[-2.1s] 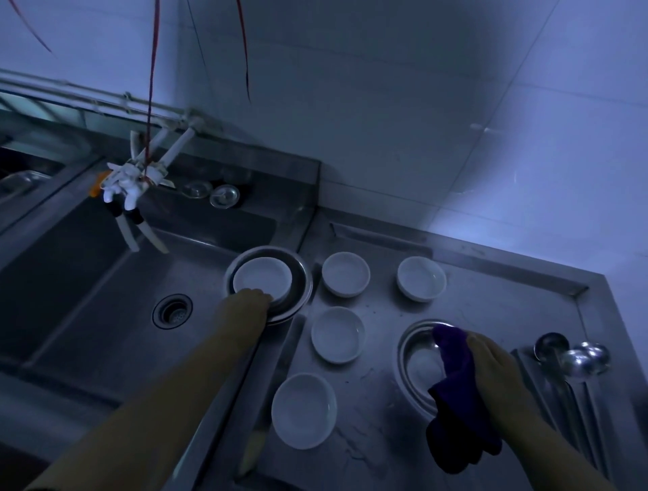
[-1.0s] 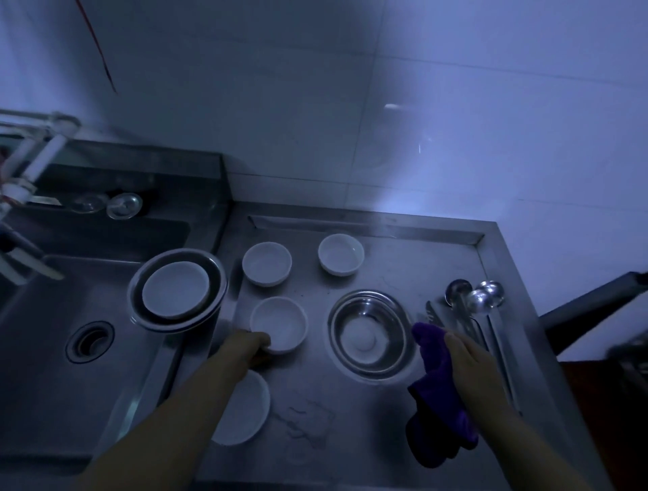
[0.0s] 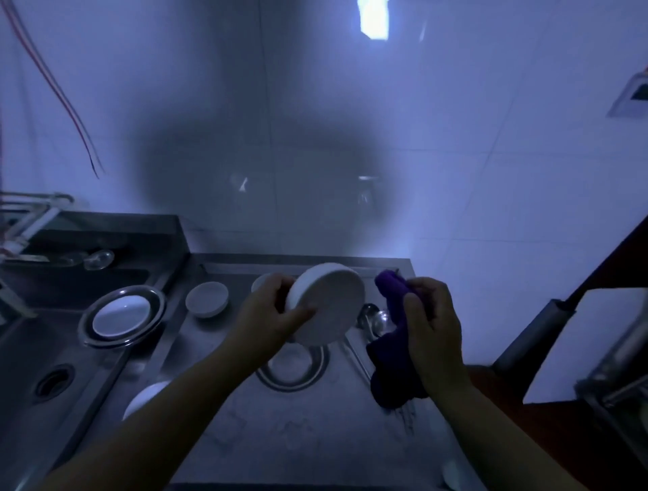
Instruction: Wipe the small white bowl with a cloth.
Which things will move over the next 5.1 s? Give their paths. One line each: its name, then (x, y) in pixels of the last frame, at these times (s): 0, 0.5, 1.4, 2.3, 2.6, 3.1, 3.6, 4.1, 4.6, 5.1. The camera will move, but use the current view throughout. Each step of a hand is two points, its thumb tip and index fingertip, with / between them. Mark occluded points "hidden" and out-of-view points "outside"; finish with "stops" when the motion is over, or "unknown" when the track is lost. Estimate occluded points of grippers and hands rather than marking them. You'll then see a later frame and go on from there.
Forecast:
purple cloth: (393, 344) (345, 293) (323, 277) (319, 256) (313, 268) (310, 275) (311, 284) (321, 286) (298, 314) (340, 235)
small white bowl: (326, 302) (344, 262) (338, 239) (333, 215) (333, 220) (327, 234) (315, 258) (329, 239) (318, 236) (305, 275)
left hand: (314, 304)/(304, 290) (319, 248)/(323, 266) (319, 211)/(332, 210) (311, 211)/(320, 180) (295, 204)/(310, 184) (310, 202)/(330, 199) (305, 237)/(338, 224) (301, 226)/(319, 205) (288, 220)/(295, 193) (290, 248)/(319, 234)
right hand: (405, 292)/(405, 284) (329, 319)/(323, 281) (312, 283)/(313, 264) (309, 259)/(309, 242) (296, 265)/(300, 243) (301, 275)/(301, 259) (312, 294)/(306, 284) (304, 285)/(299, 264) (286, 282)/(280, 248) (324, 277)/(293, 258)

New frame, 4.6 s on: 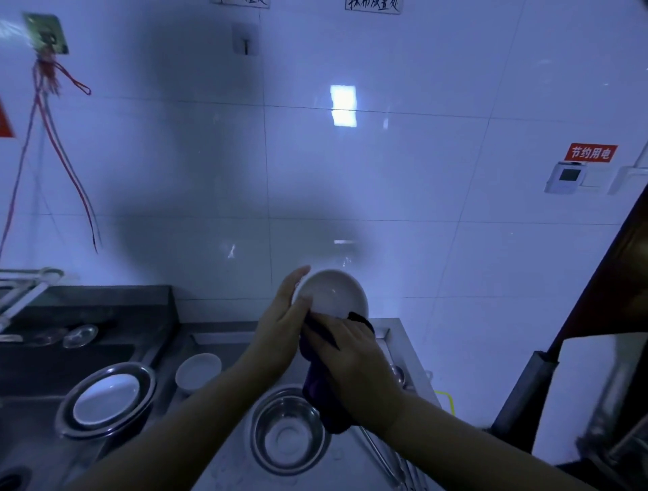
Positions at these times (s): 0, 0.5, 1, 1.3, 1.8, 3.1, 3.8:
purple cloth: (322, 380) (353, 302) (342, 329) (342, 364) (380, 387) (375, 343) (378, 332)
small white bowl: (330, 303) (319, 341) (329, 347) (326, 377) (335, 344) (342, 283) (342, 293)
left hand: (308, 291)/(315, 268) (311, 316)/(336, 302) (325, 324)/(348, 314) (327, 336)/(332, 346) (337, 355)/(343, 332) (319, 290)/(331, 276) (323, 290)/(337, 281)
right hand: (308, 349)/(302, 317) (341, 342)/(310, 324) (346, 357)/(323, 355) (344, 367)/(333, 367) (365, 379)/(352, 365) (386, 279)/(377, 262) (367, 292)/(362, 275)

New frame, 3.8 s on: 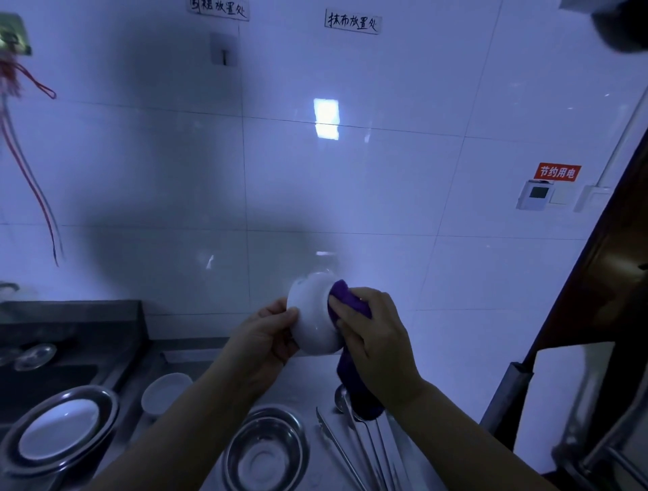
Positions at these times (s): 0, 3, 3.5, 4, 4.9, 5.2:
purple cloth: (353, 354) (184, 433) (190, 448) (255, 448) (429, 461) (391, 406)
small white bowl: (317, 313) hidden (57, 423) stops
small white bowl: hidden outside outside outside (340, 419) (369, 386)
right hand: (342, 313)/(338, 294) (194, 383)/(178, 371) (202, 393)/(190, 379) (270, 392)/(258, 375) (428, 408)/(427, 389) (390, 407)/(380, 386)

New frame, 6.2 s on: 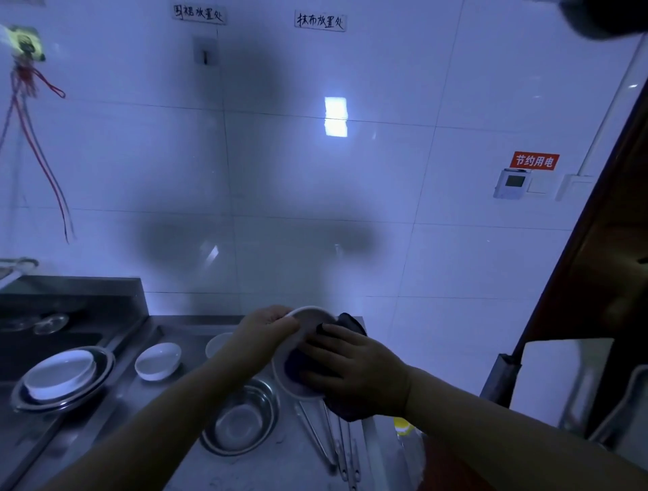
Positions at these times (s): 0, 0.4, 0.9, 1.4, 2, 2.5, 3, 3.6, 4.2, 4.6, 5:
purple cloth: (322, 362) (323, 389) (346, 349) (336, 347) (340, 348) (335, 362) (317, 364) (340, 327) (326, 303) (331, 327) (324, 325)
small white bowl: (308, 351) (321, 322) (323, 296) (310, 354) (317, 338) (313, 315) (308, 290) (312, 284) (304, 338) (303, 315) (296, 324)
left hand: (297, 324)/(304, 328) (300, 309)/(311, 308) (309, 297)/(306, 285) (307, 328)/(327, 318) (306, 321)/(323, 305) (291, 301)/(302, 289) (297, 300)/(293, 284) (303, 296)/(298, 281) (303, 310)/(311, 313) (292, 300)/(294, 306) (299, 293)/(298, 300)
right hand: (315, 380)/(298, 366) (292, 371)/(284, 343) (303, 336)/(296, 320) (317, 370)/(307, 366) (316, 366)/(303, 359) (295, 357)/(288, 340) (288, 324)/(290, 309) (304, 311)/(298, 303) (315, 322)/(298, 324) (306, 360)/(280, 332) (315, 327)/(307, 329)

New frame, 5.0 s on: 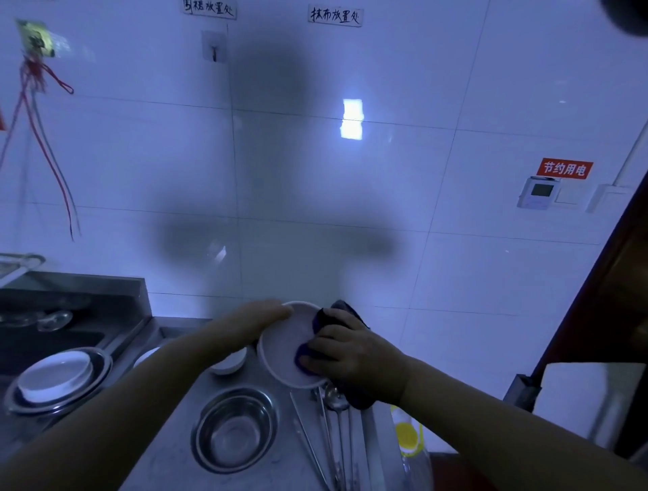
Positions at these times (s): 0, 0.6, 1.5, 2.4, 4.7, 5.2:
purple cloth: (326, 346) (351, 367) (348, 382) (333, 370) (121, 404) (147, 400)
small white bowl: (295, 344) (303, 337) (321, 315) (311, 327) hidden (51, 367)
left hand: (299, 310)/(298, 316) (292, 352)/(292, 349) (298, 323)/(318, 309) (306, 329)/(315, 320) unknown
right hand: (315, 349)/(306, 350) (340, 327)/(333, 288) (366, 310)/(361, 283) (324, 312)/(315, 286) (149, 363)/(138, 352) (179, 361)/(174, 350)

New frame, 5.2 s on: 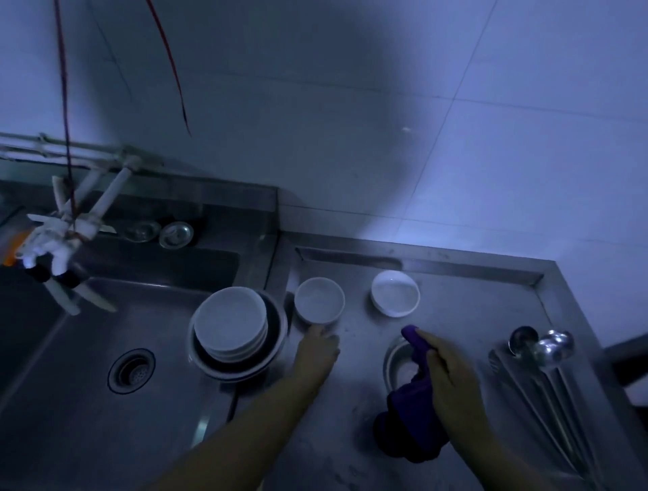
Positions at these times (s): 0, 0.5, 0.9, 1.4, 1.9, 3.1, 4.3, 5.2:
purple cloth: (410, 407) (477, 431) (501, 451) outside outside outside outside outside
small white bowl: (319, 301) (323, 304) (365, 310) (486, 355) outside outside outside outside
left hand: (332, 340)/(328, 331) (330, 320)/(319, 323) (370, 340)/(354, 317) (538, 424)/(517, 389) outside outside outside outside
right hand: (431, 351)/(417, 332) (500, 390)/(489, 364) (522, 393)/(506, 369) outside outside outside outside outside

